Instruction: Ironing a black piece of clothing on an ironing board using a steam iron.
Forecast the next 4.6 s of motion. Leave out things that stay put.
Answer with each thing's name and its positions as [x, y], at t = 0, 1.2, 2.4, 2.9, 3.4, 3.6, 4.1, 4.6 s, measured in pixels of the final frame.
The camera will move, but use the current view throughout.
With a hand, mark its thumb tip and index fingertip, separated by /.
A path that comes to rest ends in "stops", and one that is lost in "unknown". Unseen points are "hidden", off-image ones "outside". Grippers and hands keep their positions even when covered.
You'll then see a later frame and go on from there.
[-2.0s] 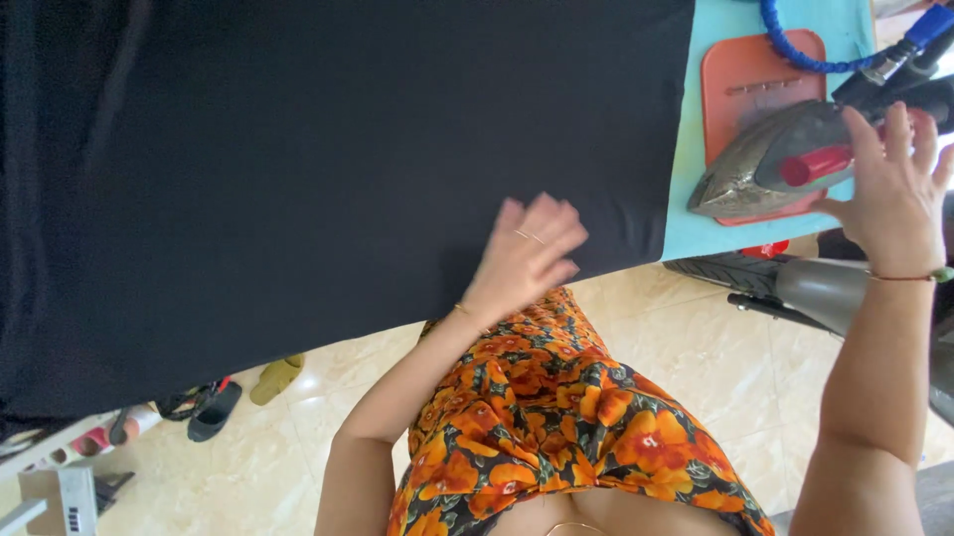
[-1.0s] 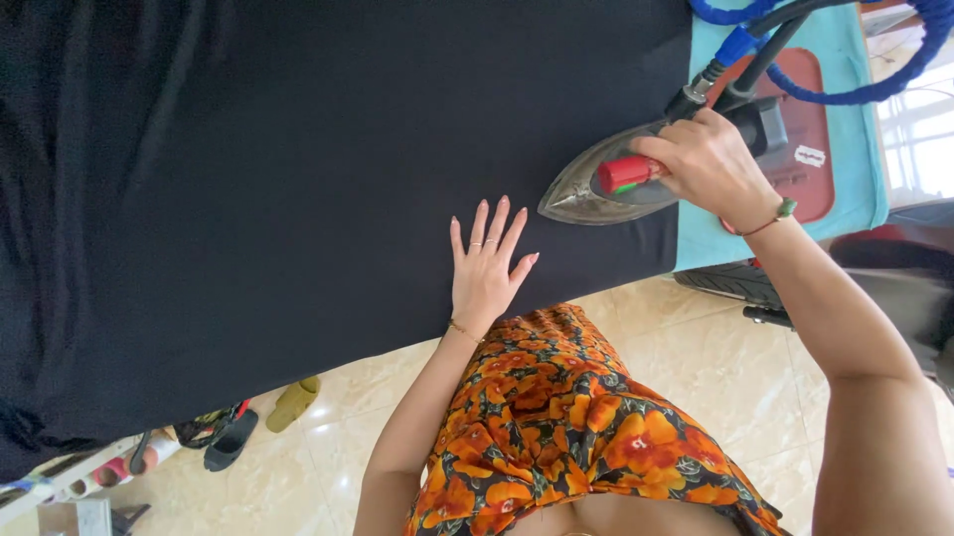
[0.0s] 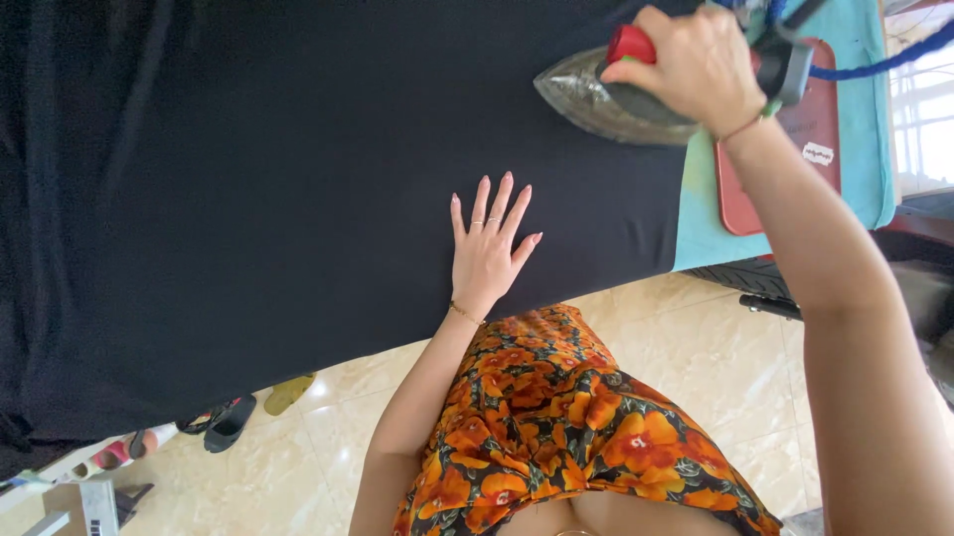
steam iron with red handle: [641, 86] [635, 151] [634, 78] [643, 29] [639, 21] [621, 93] [615, 58] [611, 23]
left hand: [539, 235]/[529, 187] [524, 228]/[511, 181] [630, 322]/[660, 269] [632, 280]/[651, 226] [641, 283]/[661, 225] [640, 277]/[656, 217] [637, 265]/[640, 203] [348, 180]/[298, 151]
right hand: [616, 81]/[653, 41] [610, 132]/[651, 107] [621, 53]/[657, 35] outside outside [604, 69]/[655, 59] unknown

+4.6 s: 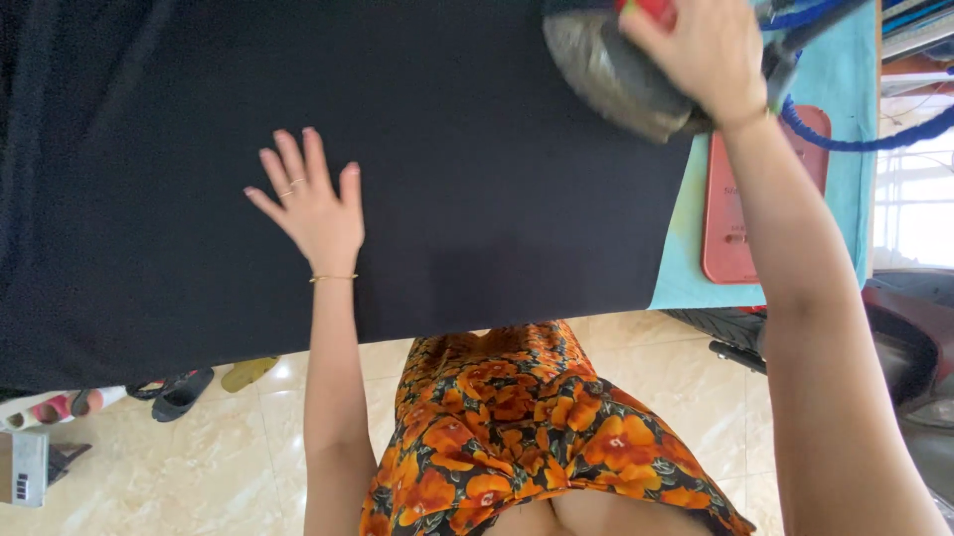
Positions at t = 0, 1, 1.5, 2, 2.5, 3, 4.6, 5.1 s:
steam iron with red handle: [635, 63] [600, 69] [540, 155] [524, 78] [475, 172] hidden [374, 175] [359, 117]
left hand: [358, 168]/[313, 131] [359, 149]/[321, 111] [312, 171]/[271, 142] [279, 175]/[235, 150] [261, 182]/[213, 158] [259, 176]/[214, 152] stops
right hand: [640, 32]/[671, 28] [604, 36]/[629, 19] [517, 149]/[560, 132] [506, 50]/[541, 35] [448, 174]/[491, 148] unknown

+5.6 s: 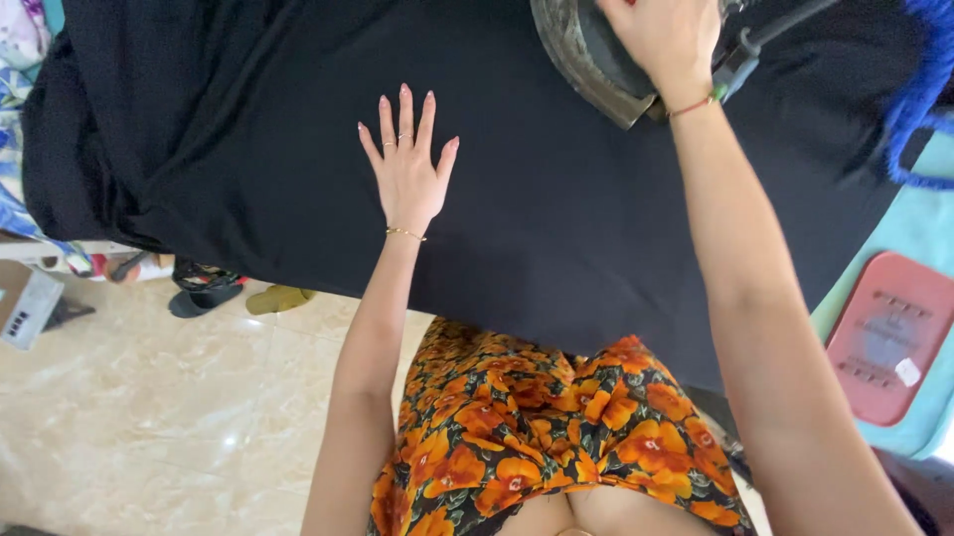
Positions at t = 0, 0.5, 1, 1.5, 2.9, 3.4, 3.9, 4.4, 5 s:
steam iron with red handle: [608, 48] [589, 141] [532, 99] [497, 33] hidden [505, 73] [569, 38] [627, 7] [581, 128]
left hand: [453, 138]/[428, 95] [464, 125]/[439, 76] outside outside outside outside outside [465, 46]/outside [471, 60]/[454, 2]
right hand: [599, 0]/[637, 4] [560, 121]/[612, 114] [517, 65]/[567, 74] outside/[533, 7] unknown

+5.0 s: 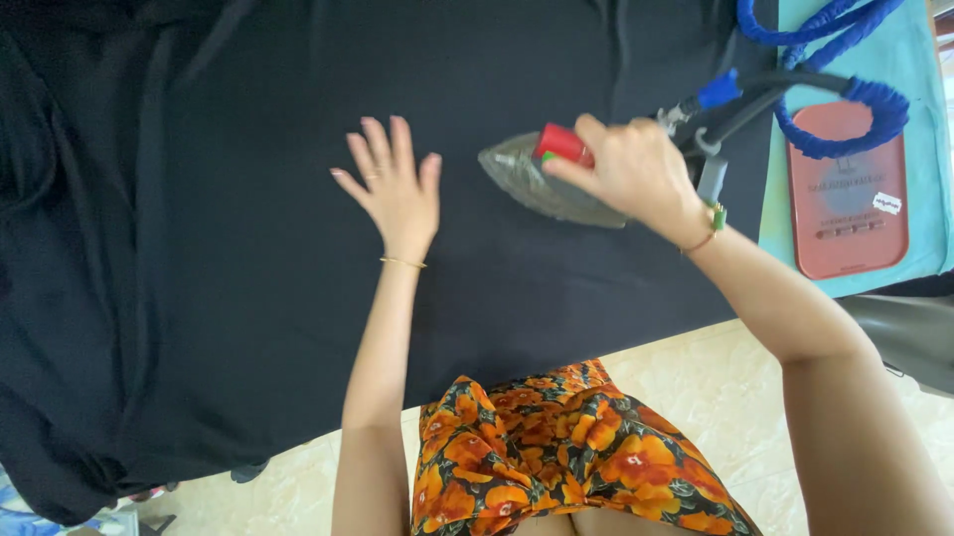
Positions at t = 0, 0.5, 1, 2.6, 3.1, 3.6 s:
steam iron with red handle: [574, 177] [572, 117] [570, 60] outside [654, 21] [641, 40]
left hand: [434, 159]/[393, 121] [378, 165]/[339, 136] [343, 182]/[296, 163] [559, 209]/[528, 166] [562, 200]/[524, 159] [554, 204]/[518, 166]

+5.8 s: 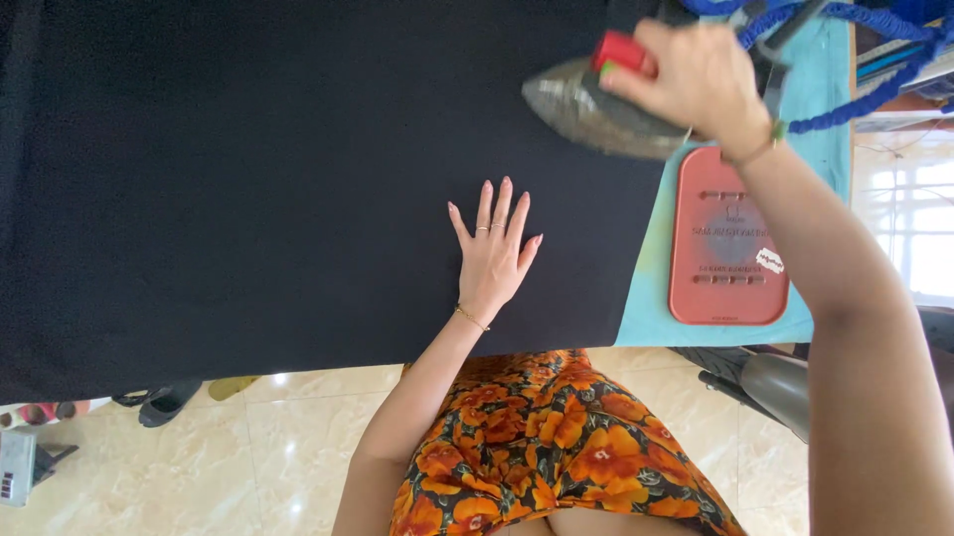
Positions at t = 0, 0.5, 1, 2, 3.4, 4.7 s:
steam iron with red handle: [629, 101] [616, 80] [604, 59] hidden [631, 32] [584, 46]
left hand: [538, 236]/[524, 193] [541, 236]/[530, 198] [540, 233]/[517, 191] [546, 220]/[507, 174] [481, 212]/[442, 177] [441, 201]/[403, 169]

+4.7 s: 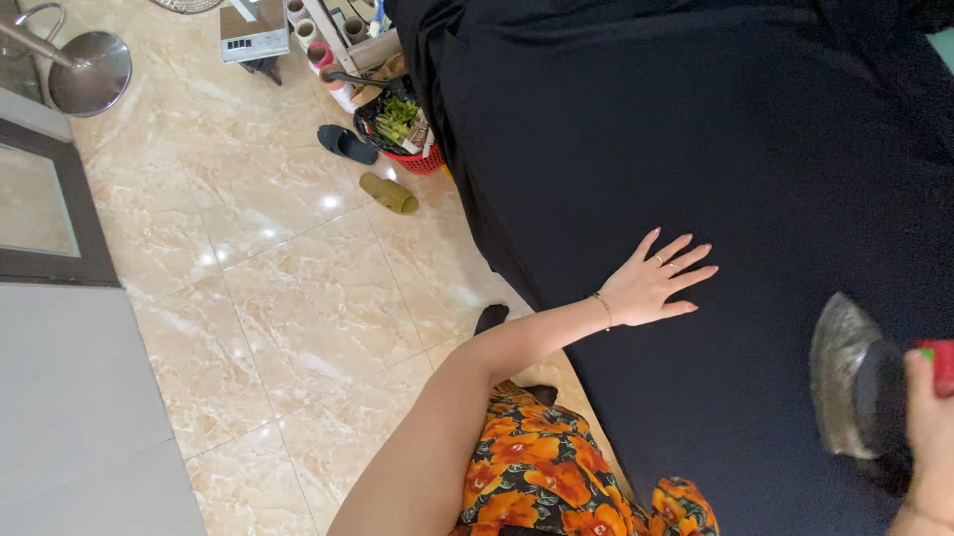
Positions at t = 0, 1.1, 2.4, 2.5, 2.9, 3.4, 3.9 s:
steam iron with red handle: [872, 390] [853, 320] [809, 273] [783, 283] [764, 290] [824, 217] [740, 306]
left hand: [695, 307]/[714, 264] [665, 247]/[678, 204] [658, 217]/[664, 172] [658, 217]/[665, 172] [660, 217]/[666, 171] [663, 211]/[672, 167] [575, 179]/[572, 134]
right hand: [915, 378]/[921, 383] [894, 302]/[909, 320] [842, 244]/[868, 265] [814, 258]/[843, 280] [781, 260]/[818, 288] [854, 187]/[878, 207] [762, 281]/[798, 309]

